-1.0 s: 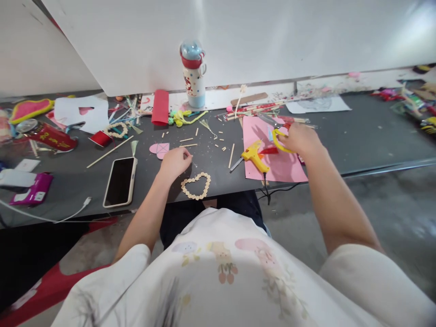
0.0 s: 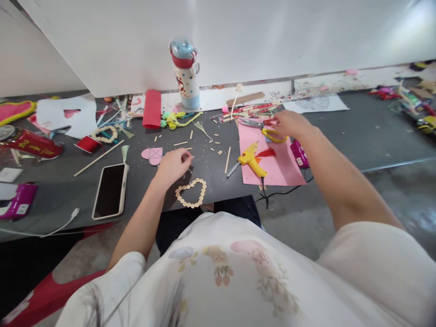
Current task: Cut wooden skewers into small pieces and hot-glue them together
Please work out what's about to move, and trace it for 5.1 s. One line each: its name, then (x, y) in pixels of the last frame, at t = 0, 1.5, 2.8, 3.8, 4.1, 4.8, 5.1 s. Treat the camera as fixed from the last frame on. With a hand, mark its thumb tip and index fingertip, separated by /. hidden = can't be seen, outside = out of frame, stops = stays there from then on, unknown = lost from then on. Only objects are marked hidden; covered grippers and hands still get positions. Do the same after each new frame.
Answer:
yellow hot glue gun: (250, 158) (265, 153) (241, 154) (239, 155) stops
left hand: (192, 158)/(191, 160) (207, 152)/(203, 150) (204, 147)/(203, 139) (204, 146)/(204, 145) (203, 145)/(203, 145) (207, 147)/(206, 149) (206, 145)/(205, 148)
right hand: (270, 126)/(274, 123) (261, 162)/(261, 153) (233, 161)/(227, 159) (233, 164)/(226, 162) (231, 165)/(224, 164) stops

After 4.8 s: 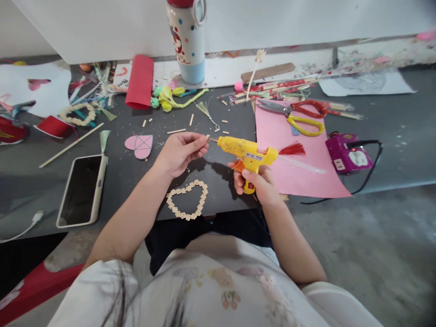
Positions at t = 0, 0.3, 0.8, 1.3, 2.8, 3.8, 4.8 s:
right hand: (242, 170)/(231, 165) (243, 171)/(232, 165) (244, 171)/(233, 166) (243, 171)/(233, 169) (242, 169)/(237, 173) (242, 173)/(234, 169) (246, 169)/(236, 174)

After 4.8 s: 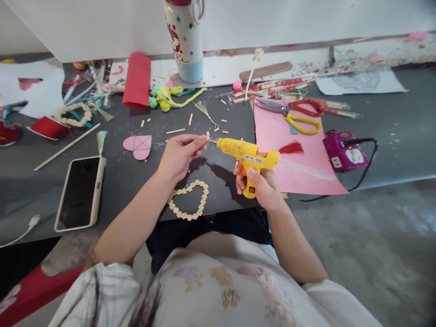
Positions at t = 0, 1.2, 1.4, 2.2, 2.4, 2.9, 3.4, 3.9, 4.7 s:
yellow hot glue gun: (250, 158) (262, 155) (265, 155) (288, 149) (289, 145) (284, 145) stops
small wooden skewer piece: (208, 135) (220, 136) (220, 136) (220, 136) (220, 136) (210, 142) (210, 140) (206, 137) (203, 124)
small wooden skewer piece: (218, 140) (218, 140) (218, 140) (218, 140) (218, 140) (218, 140) (218, 140) (217, 139) (207, 128)
left hand: (208, 138)/(207, 141) (203, 133)/(202, 136) (200, 131)/(199, 134) (193, 144)/(197, 130) (205, 148)/(206, 129) (210, 147)/(210, 132) (208, 145)/(211, 133) (205, 142)/(206, 129) (204, 138)/(189, 125)
right hand: (247, 169)/(237, 174) (261, 164)/(248, 164) (264, 164)/(249, 168) (277, 162)/(280, 158) (286, 159)/(296, 149) (283, 162)/(296, 141) (252, 149)/(252, 149) (219, 139)/(222, 138) (206, 128)/(210, 135)

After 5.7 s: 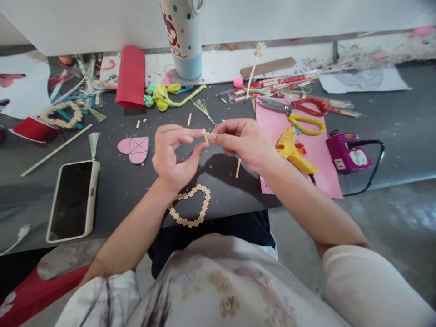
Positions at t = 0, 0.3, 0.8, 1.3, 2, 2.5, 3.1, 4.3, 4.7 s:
small wooden skewer piece: (206, 138) (210, 134) (216, 139) (213, 142) (216, 142) (226, 132) (213, 140) (218, 138) (212, 145)
small wooden skewer piece: (208, 136) (212, 133) (218, 138) (214, 142) (217, 141) (228, 132) (215, 139) (220, 137) (215, 145)
left hand: (203, 146)/(189, 141) (204, 145)/(194, 134) (216, 148)/(215, 132) (213, 148)/(210, 153) (145, 109)/(157, 125) (190, 135)/(195, 126) (216, 148)/(213, 149) (192, 134)/(193, 145) (201, 139)/(200, 124)
right hand: (208, 136)/(211, 141) (212, 133)/(214, 138) (218, 137)/(219, 142) (216, 144)/(218, 148) (218, 141)/(220, 146) (228, 133)/(236, 143) (215, 140)/(217, 148) (220, 137)/(226, 147) (215, 145)/(217, 147)

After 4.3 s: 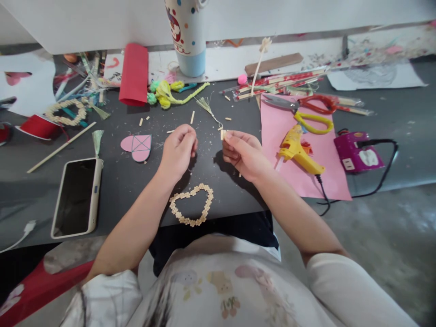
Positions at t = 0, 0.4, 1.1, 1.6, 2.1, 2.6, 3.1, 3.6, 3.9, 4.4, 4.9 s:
small wooden skewer piece: (222, 135) (216, 143) (217, 146) (217, 148) (220, 144) (222, 146) (221, 141) (219, 145) (215, 149) stops
small wooden skewer piece: (224, 134) (218, 143) (218, 145) (219, 147) (222, 144) (224, 145) (222, 141) (221, 144) (216, 148) stops
left hand: (195, 132)/(196, 143) (204, 137)/(203, 121) (220, 151)/(198, 138) (219, 155)/(198, 142) (212, 138)/(200, 128) (199, 143)/(199, 117) (207, 142)/(202, 129) (215, 144)/(216, 142) (216, 150)/(211, 144) (218, 149)/(205, 142) (217, 150)/(205, 142)
right hand: (224, 134)/(230, 145) (218, 143)/(220, 145) (219, 148)/(221, 149) (220, 150)/(220, 151) (223, 147)/(223, 148) (226, 151)/(225, 150) (226, 148)/(227, 145) (223, 153)/(224, 146) (221, 153)/(219, 147) (220, 151)/(214, 146) (219, 151)/(215, 147)

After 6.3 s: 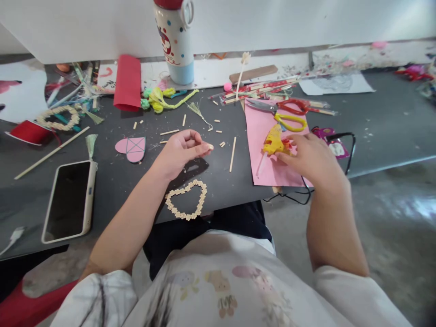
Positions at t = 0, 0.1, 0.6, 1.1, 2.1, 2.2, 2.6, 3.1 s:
yellow hot glue gun: (275, 143) (275, 143) (282, 139) (268, 151) (255, 153) stops
right hand: (277, 154)/(284, 140) (276, 156)/(283, 141) (282, 150)/(285, 138) (257, 165)/(252, 159) (251, 170)/(243, 177) stops

